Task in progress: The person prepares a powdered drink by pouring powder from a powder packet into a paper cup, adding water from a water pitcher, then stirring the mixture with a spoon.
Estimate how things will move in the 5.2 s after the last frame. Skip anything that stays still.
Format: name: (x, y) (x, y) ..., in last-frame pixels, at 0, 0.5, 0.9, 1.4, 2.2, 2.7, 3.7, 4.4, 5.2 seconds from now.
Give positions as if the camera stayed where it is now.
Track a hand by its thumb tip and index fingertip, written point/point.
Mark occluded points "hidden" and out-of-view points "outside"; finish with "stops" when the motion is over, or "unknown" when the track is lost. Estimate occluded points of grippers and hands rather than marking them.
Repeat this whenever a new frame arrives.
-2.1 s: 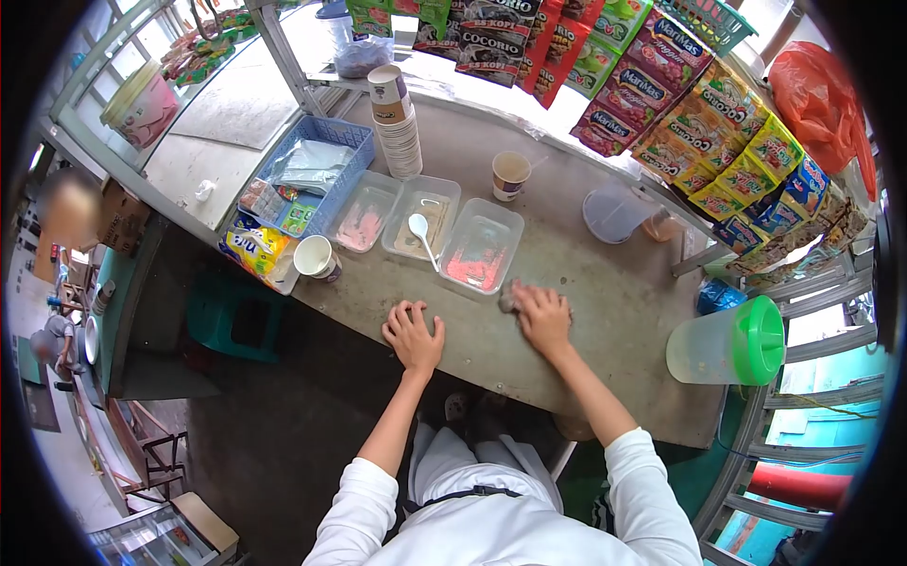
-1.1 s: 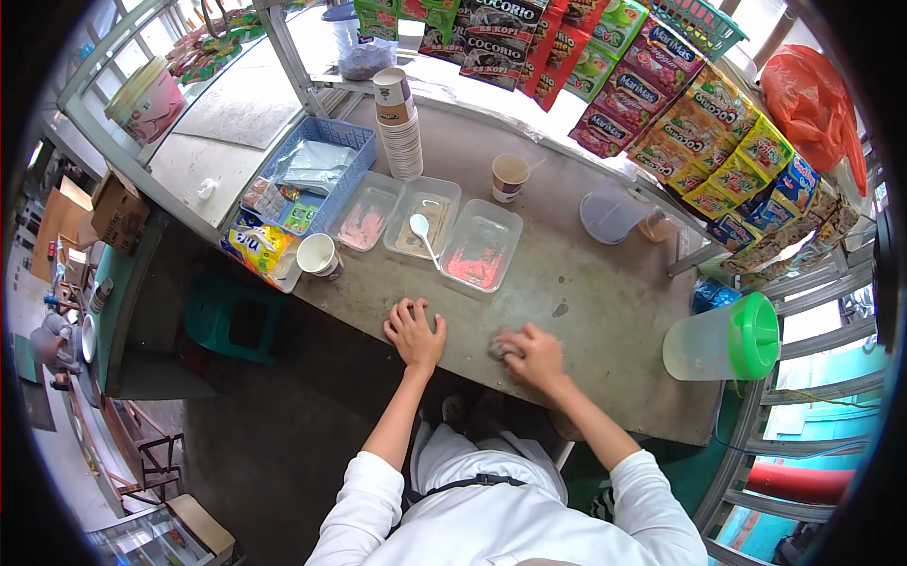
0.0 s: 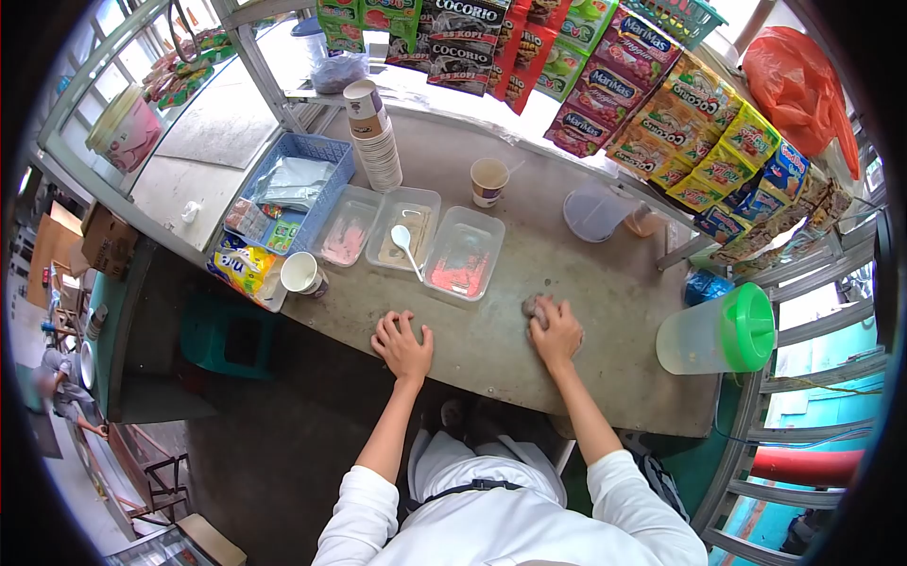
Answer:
crumpled grey-pink cloth: (540, 313) (543, 303) (538, 342) (572, 361) (574, 347) (589, 377) (639, 299) (620, 299) (617, 363)
left hand: (423, 328)/(409, 317) (421, 329)/(409, 318) (422, 328)/(409, 317) (422, 330)/(409, 319) (422, 331)/(410, 320) (420, 332)/(409, 323) (420, 332)/(410, 323) (418, 333)/(410, 327) (531, 368)/(527, 333)
right hand: (536, 322)/(541, 302) (539, 309)/(546, 292) (531, 349)/(538, 331) (568, 367)/(576, 348) (568, 349)/(576, 333) (583, 382)/(593, 366) (631, 297)/(642, 287) (609, 297)/(617, 284) (616, 375)/(621, 351)

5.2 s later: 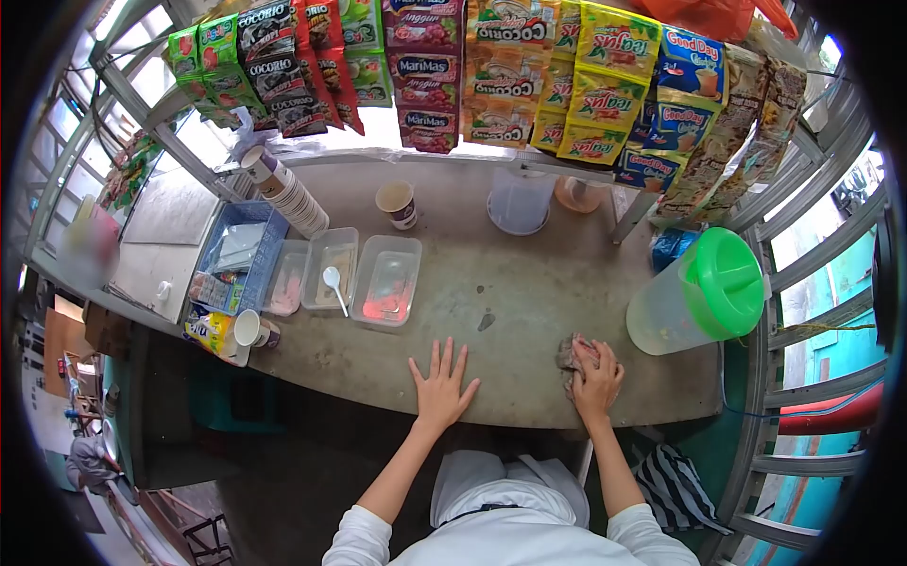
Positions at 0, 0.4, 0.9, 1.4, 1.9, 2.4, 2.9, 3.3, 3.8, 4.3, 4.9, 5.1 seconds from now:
crumpled grey-pink cloth: (577, 359) (492, 356) (570, 352) (587, 375) (521, 311) (460, 319) (454, 403) (387, 380) (323, 358) (393, 359) (537, 354) (502, 327)
left hand: (477, 382)/(464, 347) (467, 379)/(449, 347) (421, 372)/(409, 347) (416, 369)/(408, 348) (411, 370)/(403, 351) (403, 368)/(396, 354) (388, 373)/(387, 368) (328, 421)/(332, 419) (277, 369)/(277, 366) (323, 370)/(325, 364) (321, 300)/(332, 314) (318, 306)/(326, 316)
right hand: (580, 372)/(577, 345) (487, 368)/(478, 345) (562, 365)/(560, 339) (579, 394)/(578, 366) (515, 328)/(511, 300) (466, 334)/(452, 309) (463, 419)/(444, 403) (396, 393)/(373, 374) (334, 372)/(315, 349) (388, 371)/(389, 342) (535, 355)/(545, 331) (498, 333)/(501, 306)

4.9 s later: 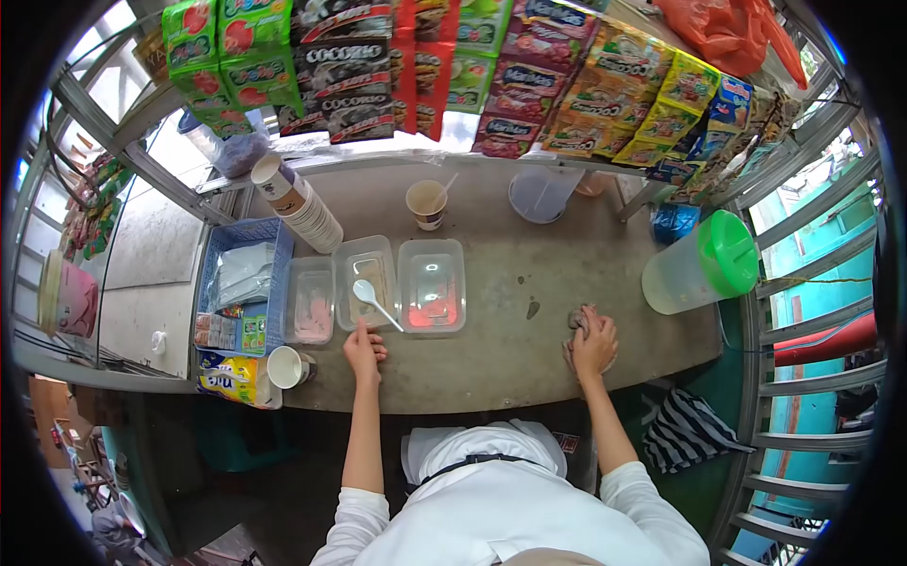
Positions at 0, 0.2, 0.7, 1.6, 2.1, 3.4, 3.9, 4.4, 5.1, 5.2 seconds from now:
crumpled grey-pink cloth: (581, 331) (547, 313) (547, 279) (616, 365) (498, 386) (538, 395) (679, 363) (680, 346) stops
left hand: (360, 319)/(373, 331) (356, 325)/(366, 334) (405, 356)/(416, 363) (546, 356)/(534, 322) (422, 401)/(416, 385) (425, 381)/(425, 376) (592, 358)/(588, 323) (575, 371)/(561, 340) (431, 388)/(411, 356) (430, 394)/(416, 358)
right hand: (578, 332)/(585, 309) (546, 319)/(547, 293) (547, 286)/(544, 266) (619, 366)/(620, 344) (504, 393)/(495, 379) (544, 380)/(551, 356) (689, 356)/(700, 338) (602, 339)/(611, 310) (528, 341)/(541, 311) (499, 332)/(499, 308)

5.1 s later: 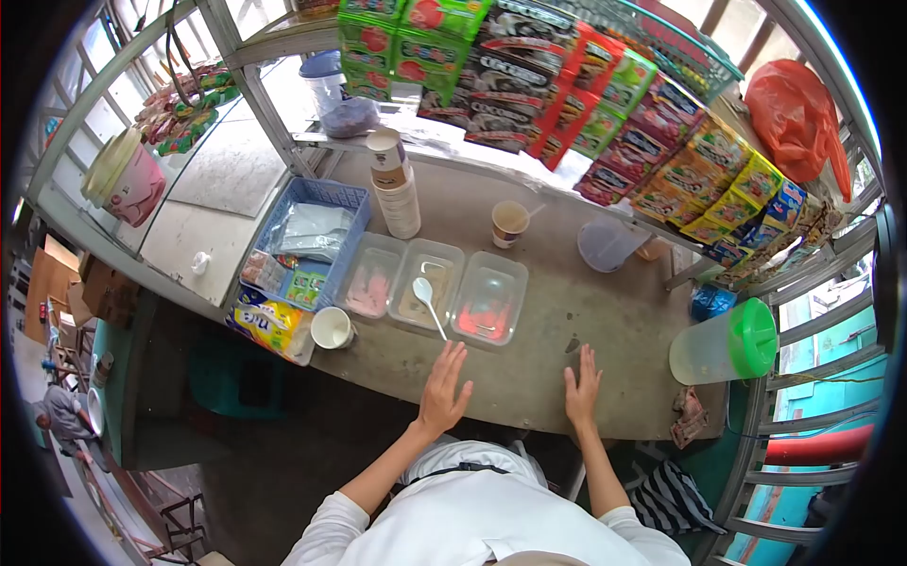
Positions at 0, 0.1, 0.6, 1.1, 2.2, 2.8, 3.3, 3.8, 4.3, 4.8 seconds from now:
purple and brown paper cup: (335, 330) (335, 330) (335, 330) (335, 330) (387, 301) (350, 319) (450, 219) stops
left hand: (473, 386)/(466, 351) (474, 389)/(474, 352) (382, 295)/(382, 272) (286, 323)/(286, 316) (355, 325)/(350, 313) (365, 339)/(330, 295) (363, 272)/(356, 252) (366, 262)/(360, 243) (382, 192)/(371, 177) (382, 193)/(372, 178)
right hand: (564, 371)/(581, 347) (548, 353)/(550, 333) (400, 313)/(378, 301) (330, 345)/(315, 296) (387, 284)/(400, 266) (342, 339)/(337, 274) (440, 233)/(452, 191) (441, 224)/(458, 184) (365, 162)/(395, 123) (368, 161)/(391, 125)

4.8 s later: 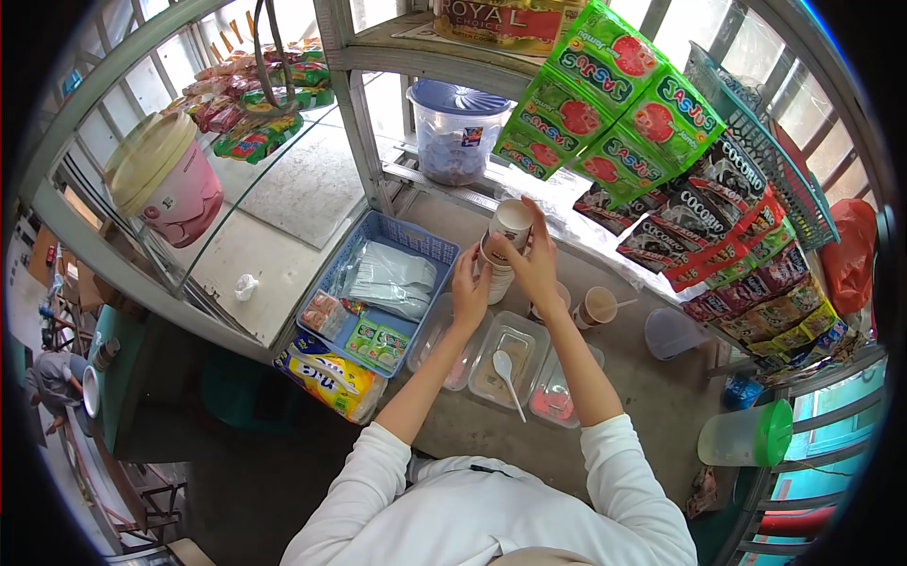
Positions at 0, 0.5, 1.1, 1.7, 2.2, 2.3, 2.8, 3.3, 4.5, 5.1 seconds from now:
purple and brown paper cup: (509, 231) (520, 216) (534, 346) (469, 413) (425, 472) (426, 475) (477, 471) (509, 453) (529, 464) (514, 422)
left hand: (489, 264)/(478, 243) (490, 260)/(479, 244) (552, 388)/(520, 307) (496, 442)/(447, 399) (456, 487)/(391, 468) (458, 492)/(388, 475) (494, 489)/(439, 459) (535, 466)/(489, 438) (551, 488)/(532, 440) (512, 439)/(507, 391)
right hand: (496, 236)/(524, 197) (504, 232)/(546, 184) (569, 323)/(522, 315) (504, 421)/(503, 403) (461, 485)/(454, 469) (461, 490)/(455, 469) (506, 487)/(507, 450) (561, 477)/(571, 447) (529, 490)/(537, 448) (518, 447)/(522, 401)

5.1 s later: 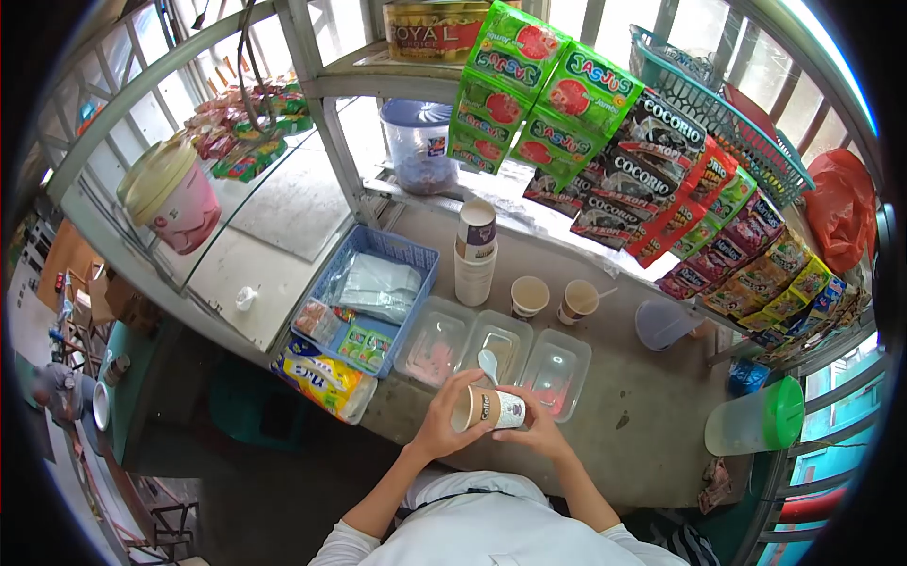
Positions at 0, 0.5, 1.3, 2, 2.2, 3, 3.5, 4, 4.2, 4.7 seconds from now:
purple and brown paper cup: (529, 299) (529, 299) (530, 302) (533, 332) (537, 338) (538, 343) (532, 347) (448, 371) (457, 393) (482, 421)
purple and brown paper cup: (489, 409) (456, 317) (435, 312) (432, 292) (425, 236) (473, 204) (476, 227) stops
left hand: (486, 426)/(477, 377) (444, 331)/(424, 292) (395, 314)/(407, 291) (390, 296)/(402, 273) (411, 258)/(405, 241) (493, 232)/(454, 194) (493, 322)/(455, 266) (489, 394)/(469, 346) (493, 399)/(465, 353) (488, 412)/(450, 380)
right hand: (493, 434)/(497, 389) (528, 319)/(544, 287) (518, 320)/(531, 282) (518, 345)/(536, 311) (522, 352)/(542, 317) (524, 357)/(545, 323) (515, 361)/(543, 319) (482, 416)/(511, 339) (476, 420)/(493, 359) (477, 427)/(493, 369)

